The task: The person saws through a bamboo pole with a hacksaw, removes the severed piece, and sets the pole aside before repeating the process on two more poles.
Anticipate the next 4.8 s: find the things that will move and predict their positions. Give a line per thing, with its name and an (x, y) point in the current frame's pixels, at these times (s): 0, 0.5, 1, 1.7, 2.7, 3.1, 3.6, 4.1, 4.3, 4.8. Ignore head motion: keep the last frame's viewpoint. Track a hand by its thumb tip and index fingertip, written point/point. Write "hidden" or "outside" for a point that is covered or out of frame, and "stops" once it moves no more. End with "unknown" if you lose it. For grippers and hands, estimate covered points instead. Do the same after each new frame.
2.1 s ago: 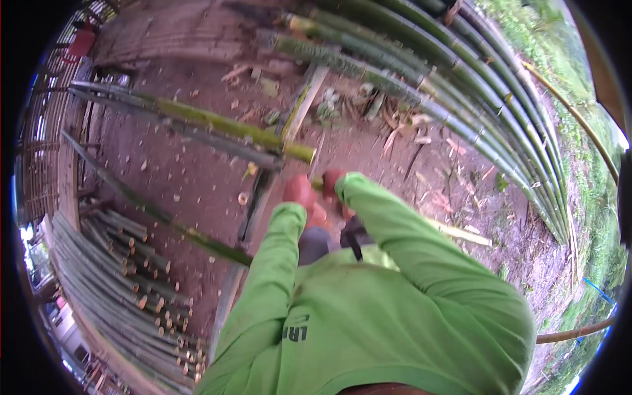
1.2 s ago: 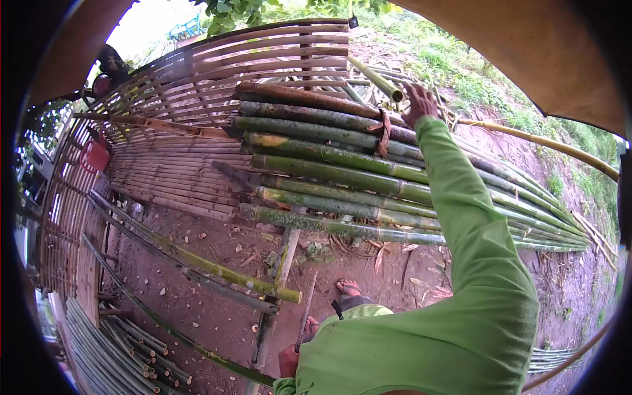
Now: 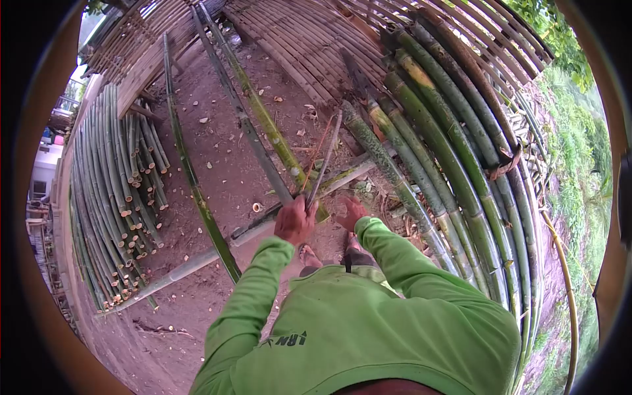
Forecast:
hacksaw with orange blade: (322, 163) (326, 129) (351, 153) stops
yellow-green bamboo pole: (257, 107) (257, 107) (257, 107) (245, 104) (153, 246) (172, 207) (134, 252) (119, 288) (97, 281) hidden
left hand: (315, 207)/(305, 208) (348, 165)/(339, 167) (363, 196)/(353, 182) (287, 274)/(282, 271) (227, 363)/(224, 352) (253, 373)/(244, 371) (264, 365)/(258, 368) (188, 318)/(184, 320) (131, 308)/(129, 310) (151, 290)/(143, 289)
right hand: (337, 220)/(342, 201) (412, 258)/(417, 248) (391, 249)/(395, 235) (320, 211)/(324, 209) (225, 211)/(231, 213) (177, 201)/(182, 213) (150, 266)/(157, 268) (154, 293)/(154, 286) (197, 262)/(198, 260) (239, 238)/(245, 222)

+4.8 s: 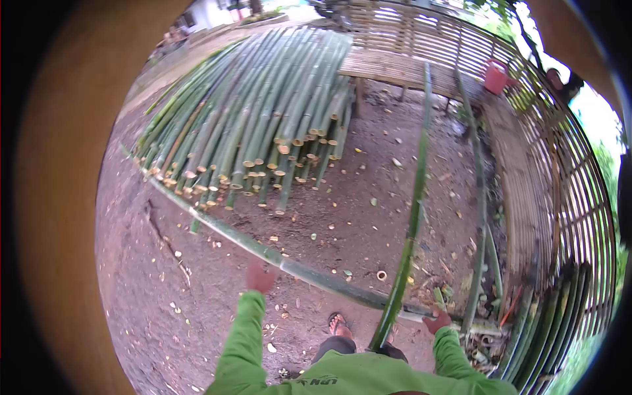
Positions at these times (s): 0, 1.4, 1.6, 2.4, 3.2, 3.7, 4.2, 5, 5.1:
dark green bamboo pole: (416, 207) hidden (337, 239) (222, 193) hidden hidden hidden hidden hidden

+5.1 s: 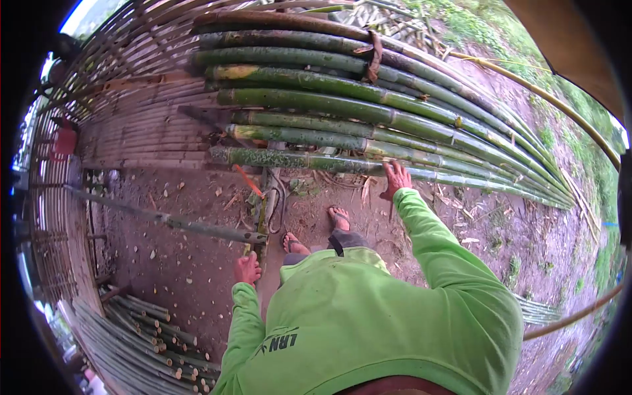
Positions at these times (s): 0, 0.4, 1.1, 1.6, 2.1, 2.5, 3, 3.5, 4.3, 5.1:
hacksaw with orange blade: (262, 191) (262, 191) (262, 191) (262, 191) (262, 191) (262, 191) (246, 165) (221, 267) (193, 329) (194, 324)
mottled green bamboo pole: (331, 163) (304, 161) (261, 246) (178, 244) (173, 221) (234, 189) (234, 198) (208, 210) (195, 248) (175, 250)
left hand: (255, 251)/(256, 257) (303, 263)/(293, 262) (284, 254)/(292, 252) (263, 313)/(263, 312) (266, 312)/(262, 311) (283, 223)/(273, 221) (284, 220)/(277, 215) (275, 291)/(267, 291) (249, 350)/(244, 352) (247, 341)/(245, 348)
right hand: (383, 195)/(386, 163) (383, 180)/(379, 163) (367, 257)/(363, 241) (213, 264)/(207, 244) (234, 240)/(225, 213) (374, 220)/(377, 190) (387, 222)/(383, 206) (404, 245)/(400, 226) (333, 265)/(335, 236) (281, 263)/(280, 239)

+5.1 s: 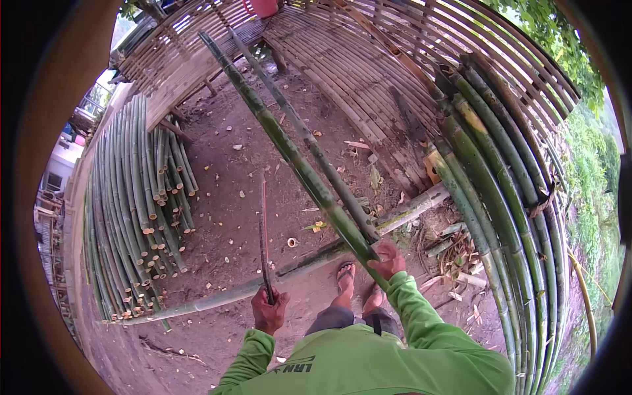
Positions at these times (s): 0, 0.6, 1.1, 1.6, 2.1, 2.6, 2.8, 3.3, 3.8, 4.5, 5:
hacksaw with orange blade: (265, 235) (292, 208) (314, 173) (314, 160) (322, 150) (332, 150) (334, 145) (358, 249) (350, 264) (328, 279) (352, 256)
mottled green bamboo pole: (301, 168) (310, 193) (309, 194) (294, 173) (294, 156) (304, 160) (299, 156) (313, 191) (313, 191) (312, 186) (317, 193)
left hand: (286, 295)/(276, 297) (299, 266)/(296, 263) (314, 228)/(313, 222) (320, 206)/(313, 200) (328, 196)/(323, 189) (333, 191)/(326, 185) (322, 182)/(319, 175) (303, 273)/(306, 267) (290, 281)/(297, 279) (265, 306)/(263, 300) (321, 279)/(312, 280)
right hand: (370, 270)/(384, 253) (419, 345)/(425, 332) (411, 350)/(418, 340) (396, 339)/(407, 329) (369, 305)/(381, 291) (395, 347)/(408, 336) (386, 339)/(398, 328) (380, 335)/(389, 324) stops

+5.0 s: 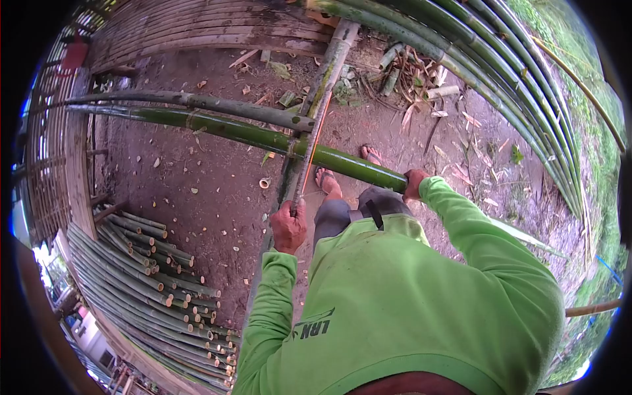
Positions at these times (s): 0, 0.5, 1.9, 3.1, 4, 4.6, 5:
hacksaw with orange blade: (309, 153) (308, 163) (374, 188) (379, 213) (374, 224) (380, 209) (391, 160)
mottled green bamboo pole: (232, 129) (229, 130) (272, 146) (260, 141) (274, 138) (268, 137) (268, 140)
left hand: (302, 201)/(297, 209) (297, 216)/(292, 223) (364, 238)/(357, 245) (373, 262)/(367, 268) (370, 279)/(366, 288) (378, 266)/(373, 273) (385, 193)/(378, 198)
right hand: (407, 200)/(408, 184) (408, 199)/(407, 184) (440, 214)/(438, 201) (385, 188)/(383, 176) (385, 187)/(382, 178) (382, 187)/(379, 180) (383, 185)/(380, 173)

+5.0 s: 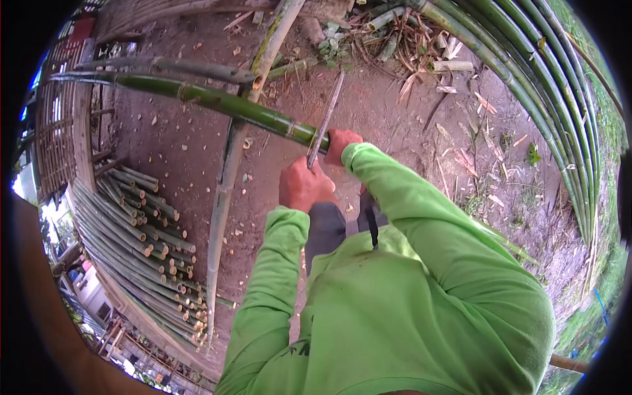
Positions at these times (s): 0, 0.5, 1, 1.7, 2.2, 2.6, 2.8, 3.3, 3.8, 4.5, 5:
hacksaw with orange blade: (327, 117) (328, 120) (313, 159) (332, 115) (325, 118) (321, 135) (300, 193) (301, 185) (304, 166) (287, 188) (275, 237)
mottled green bamboo pole: (202, 96) (197, 100) (193, 95) (199, 98) (201, 100) (196, 98) (194, 100) (196, 104) (194, 108) (180, 110) (180, 110)
green bamboo offcut: hidden hidden hidden hidden hidden hidden hidden hidden hidden (339, 130) (366, 89)
left hand: (315, 156)/(308, 162) (314, 163)/(307, 170) (301, 211)/(295, 213) (309, 170)/(304, 172) (318, 162)/(309, 166) (307, 190)/(300, 190) (289, 252)/(281, 253) (290, 238)/(284, 242) (293, 217)/(289, 219) (278, 229)/(274, 234) (250, 273)/(242, 276)
right hand: (332, 149)/(334, 136) (328, 156)/(333, 140) (332, 156)/(334, 142) (333, 159)/(338, 145) (331, 155)/(334, 141) (333, 156)/(335, 141) (331, 158)/(334, 144) (333, 156)/(335, 140) (335, 153)/(338, 136) (343, 150)/(347, 124) (363, 112)/(372, 82)

